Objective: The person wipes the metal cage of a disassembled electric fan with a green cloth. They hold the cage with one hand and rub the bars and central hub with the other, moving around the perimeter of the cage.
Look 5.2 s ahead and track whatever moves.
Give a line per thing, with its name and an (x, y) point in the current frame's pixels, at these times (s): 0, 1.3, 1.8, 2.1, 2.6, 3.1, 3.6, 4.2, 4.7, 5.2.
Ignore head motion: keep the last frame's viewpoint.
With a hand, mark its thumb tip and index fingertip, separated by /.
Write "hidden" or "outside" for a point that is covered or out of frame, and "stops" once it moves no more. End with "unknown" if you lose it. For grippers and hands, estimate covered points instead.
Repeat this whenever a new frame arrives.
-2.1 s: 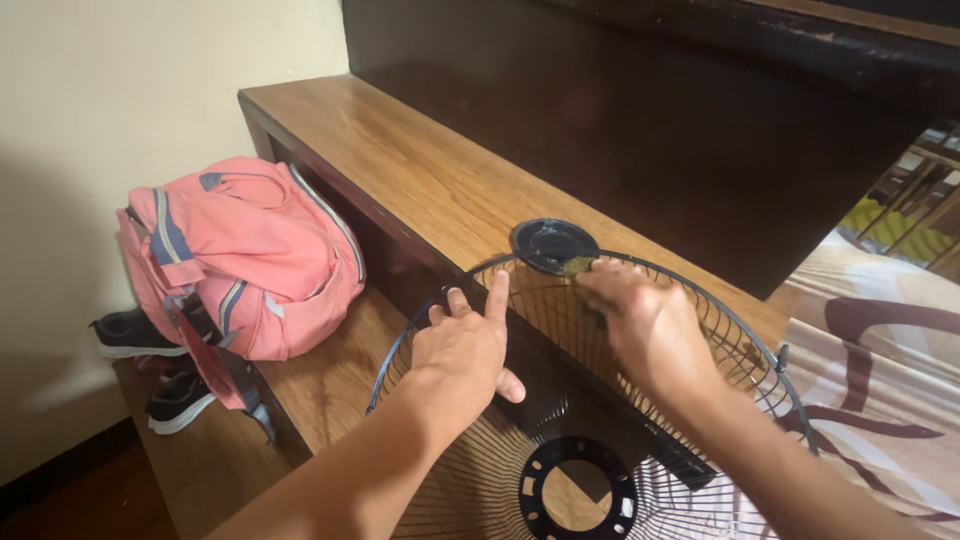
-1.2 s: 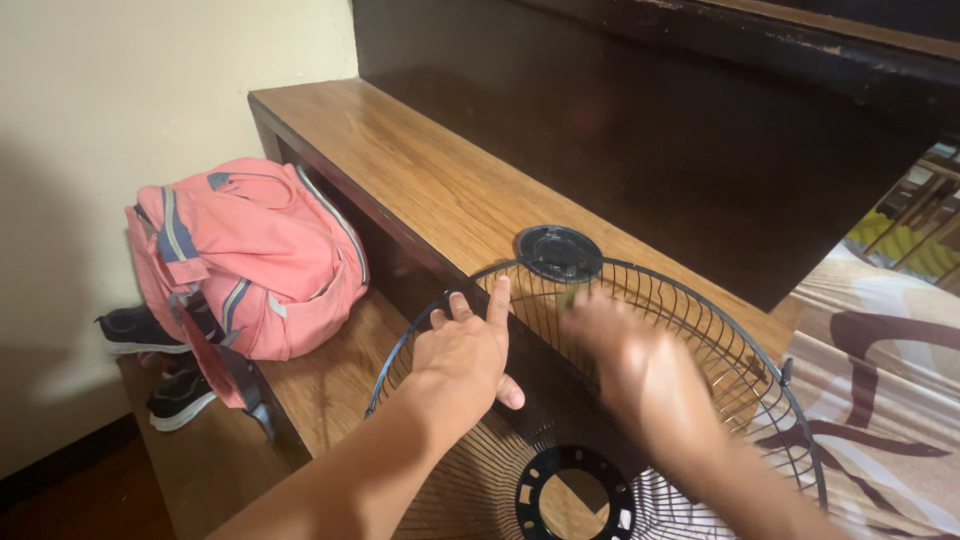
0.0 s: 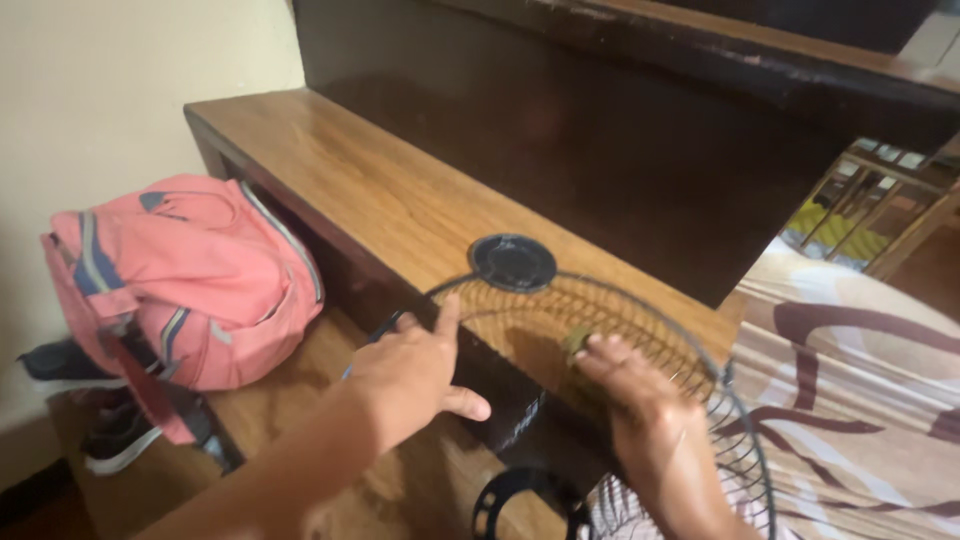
black wire fan cage: (547, 450) (549, 413) (546, 436) (537, 437) (549, 420) (559, 412) (556, 408) (559, 427) (572, 450) (580, 453)
green cloth: (582, 357) (592, 323) (564, 340) (562, 335) (575, 292) (575, 282) (558, 314) (536, 285) (552, 276) (541, 272)
left hand: (475, 415)/(442, 295) (405, 243)/(415, 273) (412, 267)/(409, 291) (508, 356)/(430, 275) (513, 403)/(432, 286) (516, 408)/(429, 291) (514, 414)/(431, 291) (517, 412)/(430, 290) (513, 402)/(428, 285) (515, 403)/(430, 287)
right hand: (618, 381)/(585, 351) (612, 316)/(597, 281) (599, 336)/(573, 298) (595, 332)/(573, 297) (551, 234)/(530, 224) (551, 238)/(542, 232) (481, 250)/(462, 244) (511, 247)/(496, 214) (546, 244)/(539, 230) (518, 241)/(515, 230)

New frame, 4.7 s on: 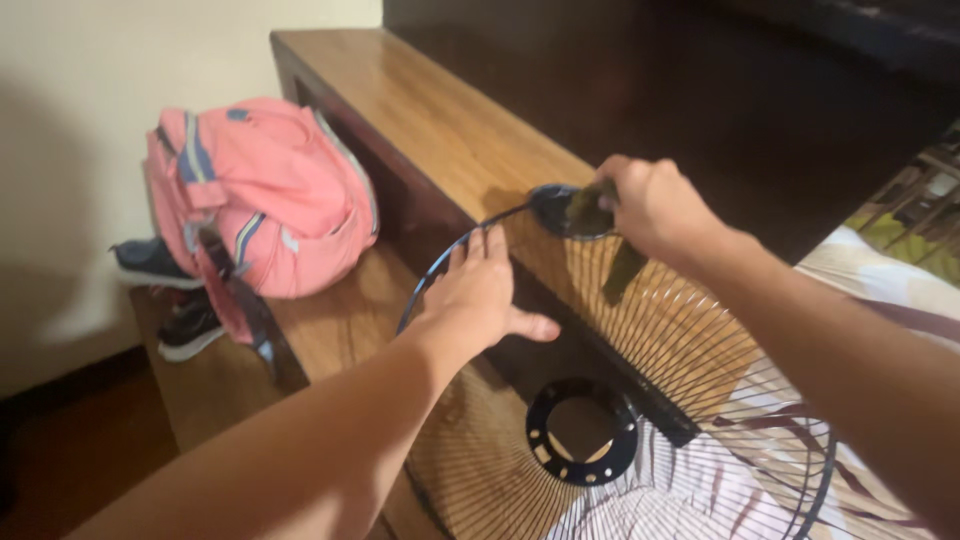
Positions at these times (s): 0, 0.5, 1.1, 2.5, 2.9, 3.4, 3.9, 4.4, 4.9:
green cloth: (607, 233) (597, 228) (575, 278) (572, 277) (570, 328) (606, 323) (571, 314) (567, 270) (570, 315)
right hand: (608, 200)/(603, 186) (581, 194)/(578, 185) (608, 275)/(568, 241) (619, 263)/(568, 228) (613, 379)/(571, 335) (643, 313)/(603, 270) (614, 314)/(562, 288) (598, 286)/(562, 248) (605, 373)/(559, 327)

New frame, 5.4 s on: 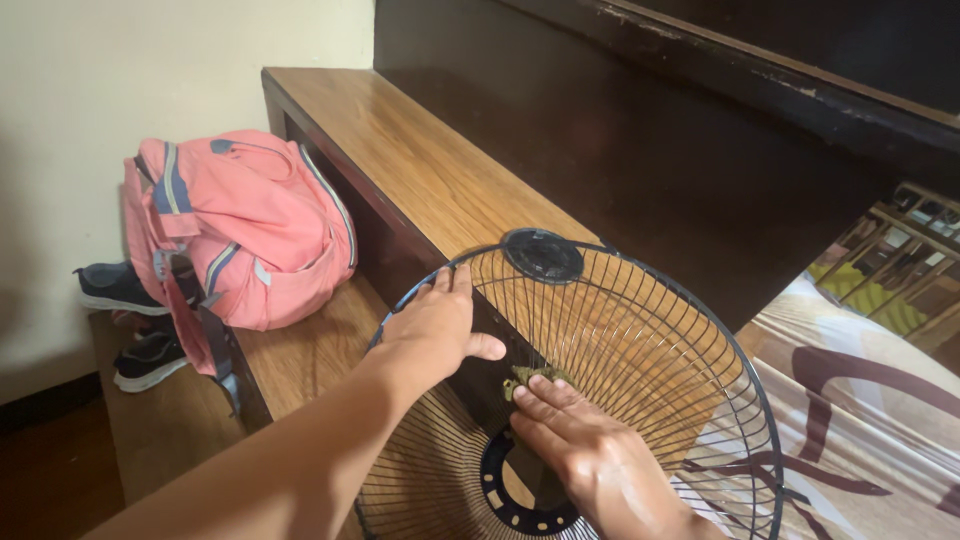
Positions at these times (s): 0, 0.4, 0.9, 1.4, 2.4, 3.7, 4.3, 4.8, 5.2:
green cloth: (531, 390) (524, 349) (522, 372) (538, 362) (536, 375) (543, 304) (537, 382) (538, 342) (578, 337)
left hand: (498, 357)/(458, 264) (497, 356)/(456, 263) (498, 353)/(457, 263) (496, 355)/(457, 262) (499, 355)/(457, 263) (491, 364)/(478, 252) (486, 363)/(487, 256) stops
right hand: (554, 449)/(522, 412) (561, 374)/(523, 345) (567, 402)/(519, 367) (591, 366)/(532, 333) (581, 420)/(525, 395) (573, 333)/(537, 275) (582, 417)/(534, 367) (568, 402)/(531, 354) (623, 353)/(574, 312)

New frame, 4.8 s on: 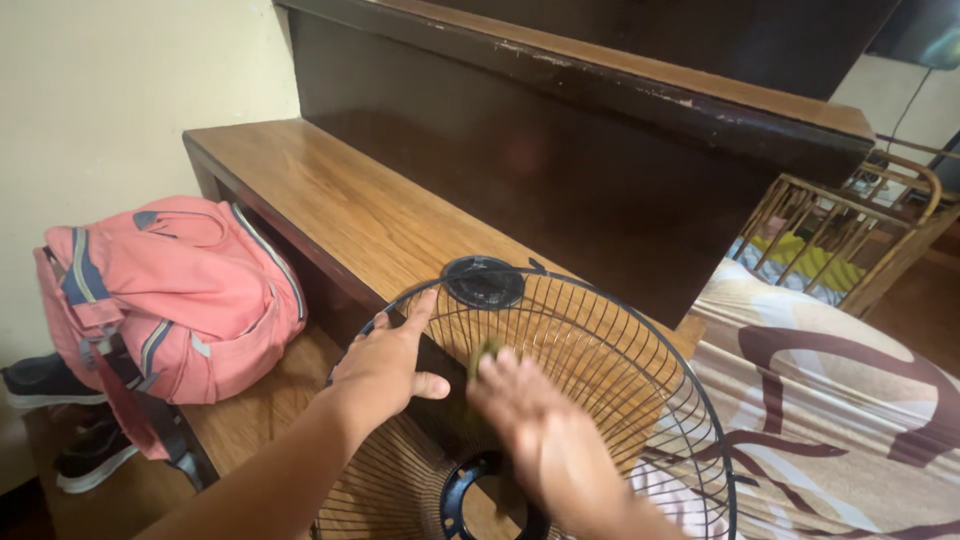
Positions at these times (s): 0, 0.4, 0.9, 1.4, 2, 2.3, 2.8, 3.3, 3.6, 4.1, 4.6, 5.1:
black wire fan cage: (510, 442) (515, 447) (508, 442) (509, 444) (510, 447) (511, 447) (511, 443) (507, 452) (507, 452) (507, 454) (504, 476) (501, 475)
green cloth: (485, 364) (518, 354) (605, 342) (593, 331) (515, 290) (559, 289) (546, 285) (564, 305) (548, 340) (539, 323) (527, 368) (525, 372)
right hand: (523, 419)/(478, 379) (565, 361)/(509, 331) (605, 285)/(598, 276) (581, 275)/(570, 255) (517, 275)/(515, 228) (565, 274)/(565, 249) (556, 273)/(551, 248) (591, 334)/(557, 280) (581, 386)/(535, 328) (563, 334)/(532, 288) (557, 383)/(515, 332) (555, 388)/(510, 334)

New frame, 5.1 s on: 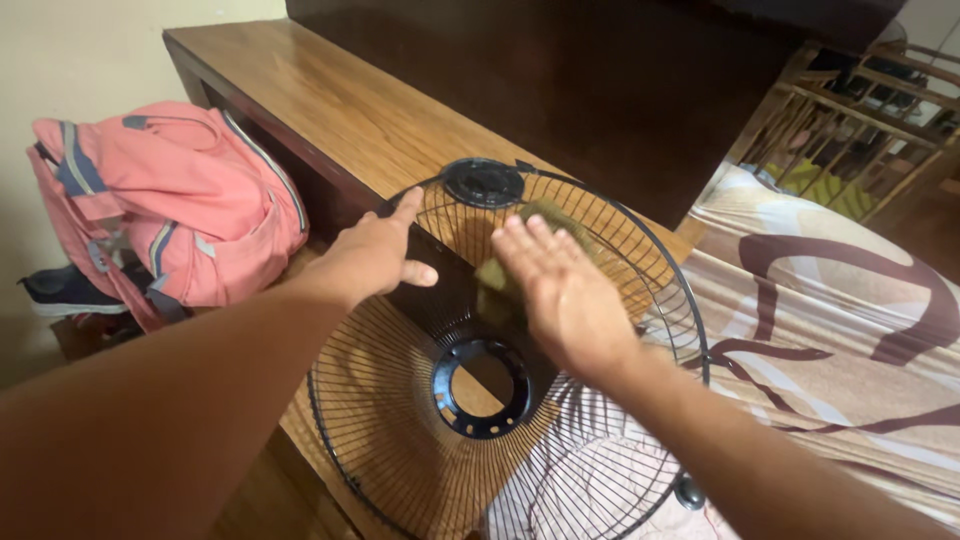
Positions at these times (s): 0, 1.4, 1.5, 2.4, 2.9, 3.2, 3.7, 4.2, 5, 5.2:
black wire fan cage: (498, 363) (507, 340) (508, 342) (503, 348) (503, 348) (501, 342) (496, 358) (495, 359) (490, 354) (494, 352)
green cloth: (522, 262) (529, 323) (513, 322) (513, 312) (536, 219) (518, 285) (523, 235) (539, 310) (520, 259) (521, 262)
right hand: (551, 277)/(507, 225) (504, 381)/(477, 345) (525, 350)/(487, 312) (537, 345)/(492, 299) (549, 241)/(525, 179) (542, 306)/(486, 260) (539, 253)/(501, 201) (558, 344)/(505, 299) (545, 276)/(502, 224) (550, 288)/(498, 236)

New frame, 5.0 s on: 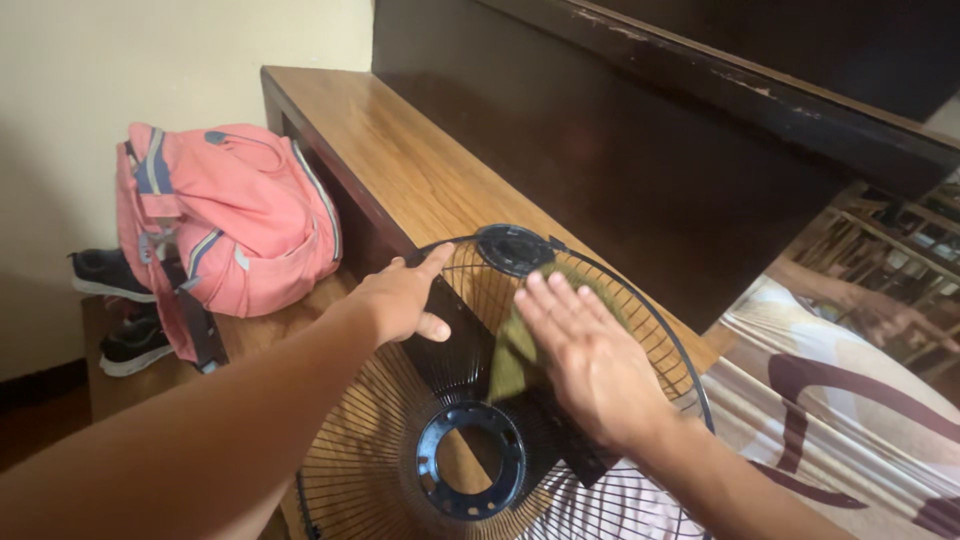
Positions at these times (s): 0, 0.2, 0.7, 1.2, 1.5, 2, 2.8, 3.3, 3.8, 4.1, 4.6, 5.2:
black wire fan cage: (489, 420) (493, 418) (493, 415) (498, 416) (497, 417) (500, 421) (502, 422) (500, 407) (496, 401) (503, 407) (529, 401) (522, 418)
green cloth: (537, 330) (537, 333) (542, 316) (528, 379) (554, 307) (532, 365) (557, 334) (569, 321) (561, 315) (560, 318) (553, 275) (497, 275)
left hand: (442, 340)/(445, 241) (442, 339)/(444, 240) (443, 339)/(448, 240) (445, 342)/(448, 242) (446, 342)/(449, 242) (447, 343)/(449, 242) (449, 345)/(451, 243) (493, 302)/(459, 238) (520, 271)/(489, 236) (530, 281)/(486, 226) (474, 195)/(471, 229) (378, 268)/(392, 299)
right hand: (559, 353)/(526, 292) (561, 366)/(519, 304) (567, 336)/(535, 275) (557, 403)/(498, 352) (575, 330)/(550, 267) (562, 393)/(516, 333) (569, 355)/(560, 285) (553, 345)/(575, 273) (547, 347)/(559, 275) (552, 347)/(545, 273) (576, 310)/(545, 229) (530, 312)/(517, 243)

